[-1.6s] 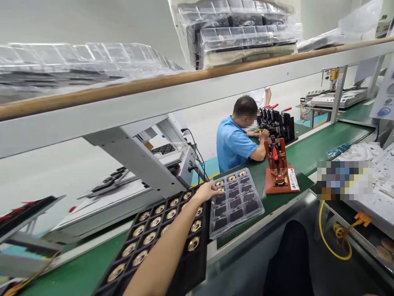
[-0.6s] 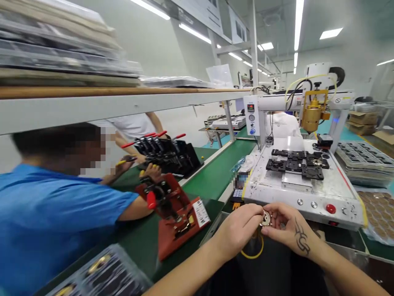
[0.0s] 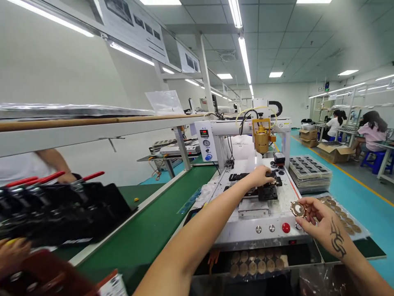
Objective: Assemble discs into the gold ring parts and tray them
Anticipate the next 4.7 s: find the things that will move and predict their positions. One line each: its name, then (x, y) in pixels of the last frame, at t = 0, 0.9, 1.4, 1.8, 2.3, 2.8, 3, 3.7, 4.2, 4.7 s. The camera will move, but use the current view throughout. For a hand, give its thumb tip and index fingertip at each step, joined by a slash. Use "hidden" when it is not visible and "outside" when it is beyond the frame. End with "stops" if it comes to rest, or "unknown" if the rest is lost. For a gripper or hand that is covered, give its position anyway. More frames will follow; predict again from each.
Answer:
gold ring part: (298, 209) (274, 176) (269, 180) (262, 183) (262, 183) (262, 183) (262, 183) (262, 183) hidden hidden
gold ring part: (271, 178) (268, 165) (224, 196) (226, 226) (274, 277) (272, 279) (271, 280) (274, 276) (256, 282) outside
round bronze disc: hidden hidden hidden hidden hidden hidden hidden (288, 273) (276, 276) outside
left hand: (274, 181)/(272, 178) (268, 170)/(267, 167) (227, 203)/(229, 197) (229, 233)/(232, 219) (278, 295)/(282, 276) outside/(280, 280) outside/(280, 283) (277, 291)/(281, 276) outside/(261, 276) outside/(249, 283)
right hand: (297, 217)/(298, 205) (272, 179)/(273, 178) (270, 182)/(270, 180) (285, 185)/(285, 183) (287, 255)/(285, 258) (284, 270)/(279, 267) (284, 269)/(279, 262) (299, 284)/(294, 283) (275, 275)/(280, 278) (270, 288)/outside

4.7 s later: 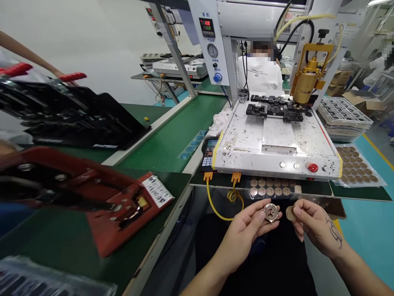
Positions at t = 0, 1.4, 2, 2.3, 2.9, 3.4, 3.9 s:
gold ring part: (270, 212) (273, 220) (274, 220) (271, 221) (242, 226) (195, 237) (114, 222)
round bronze disc: (291, 213) (274, 221) (274, 221) (271, 221) (242, 226) (195, 237) (114, 222)
left hand: (267, 212)/(272, 201) (270, 219)/(277, 206) (276, 227)/(278, 210) (273, 228)/(272, 206) (247, 226)/(247, 227) (101, 238)/(116, 224) unknown
right hand: (293, 208)/(296, 217) (279, 215)/(283, 226) (280, 219)/(286, 228) (277, 222)/(272, 218) (247, 225)/(247, 213) (222, 223)/(205, 213) (162, 208)/(157, 193)

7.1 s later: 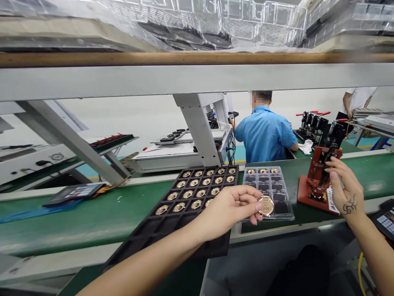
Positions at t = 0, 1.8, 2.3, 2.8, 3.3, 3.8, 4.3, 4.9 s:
gold ring part: (265, 206) (208, 215) hidden hidden hidden hidden hidden hidden
gold ring part: (275, 171) (275, 171) (273, 169) (346, 209) outside hidden hidden hidden
left hand: (269, 205)/(263, 201) (204, 224)/(207, 219) (277, 170)/(275, 166) (339, 201)/(341, 207) outside unknown

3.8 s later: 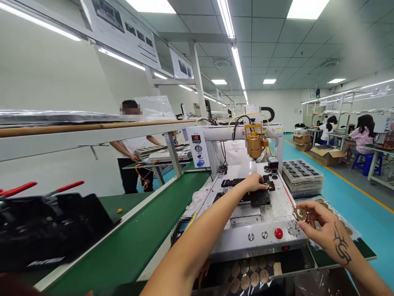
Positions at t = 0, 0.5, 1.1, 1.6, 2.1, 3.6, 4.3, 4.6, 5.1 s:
gold ring part: (266, 183) (266, 173) (226, 195) (218, 249) (256, 292) outside outside outside outside
gold ring part: (300, 213) (280, 186) (263, 185) (257, 185) (257, 185) (257, 185) hidden hidden hidden
round bronze disc: hidden hidden hidden hidden hidden (261, 290) outside outside outside
left hand: (269, 188)/(264, 184) (269, 176)/(266, 175) (228, 204)/(230, 196) (222, 257)/(226, 241) outside/(263, 290) outside/(245, 287) outside outside outside
right hand: (301, 221)/(298, 208) (277, 191)/(278, 185) (264, 186)/(264, 183) (290, 210)/(294, 208) (267, 278)/(262, 276) (259, 288)/(266, 295) outside outside outside

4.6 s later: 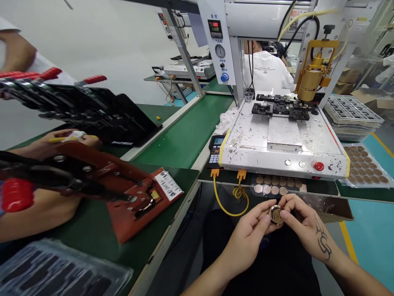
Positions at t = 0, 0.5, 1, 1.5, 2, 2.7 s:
gold ring part: (276, 215) (278, 215) (276, 213) (264, 211) (250, 216) (195, 202)
round bronze disc: (277, 215) (278, 216) (276, 213) (264, 211) (250, 216) (195, 202)
red-handled toggle press lever: (17, 195) (17, 195) (17, 195) (17, 195) (17, 195) (42, 202)
left hand: (273, 215)/(278, 201) (276, 217)/(281, 203) (275, 220)/(278, 200) (266, 215)/(267, 213) (251, 219)/(252, 220) (57, 200)/(25, 245)
right hand: (282, 210)/(286, 220) (282, 211)/(286, 220) (279, 216)/(276, 209) (266, 211)/(268, 214) (251, 217)/(254, 212) (206, 207)/(198, 190)

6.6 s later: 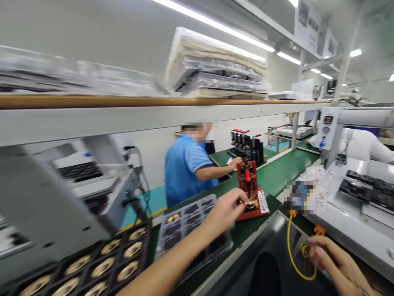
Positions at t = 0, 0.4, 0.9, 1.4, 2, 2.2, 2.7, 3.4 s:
gold ring part: hidden outside outside outside outside outside (370, 231) (374, 286)
gold ring part: (245, 202) (350, 229) outside outside outside outside outside outside
left hand: (243, 202)/(244, 204) (333, 234)/(338, 239) outside outside outside/(392, 179) (381, 188)/(382, 181) (352, 242)/(357, 232) outside
right hand: (311, 249)/(304, 239) (328, 241)/(326, 223) outside outside outside outside outside outside/(373, 291)

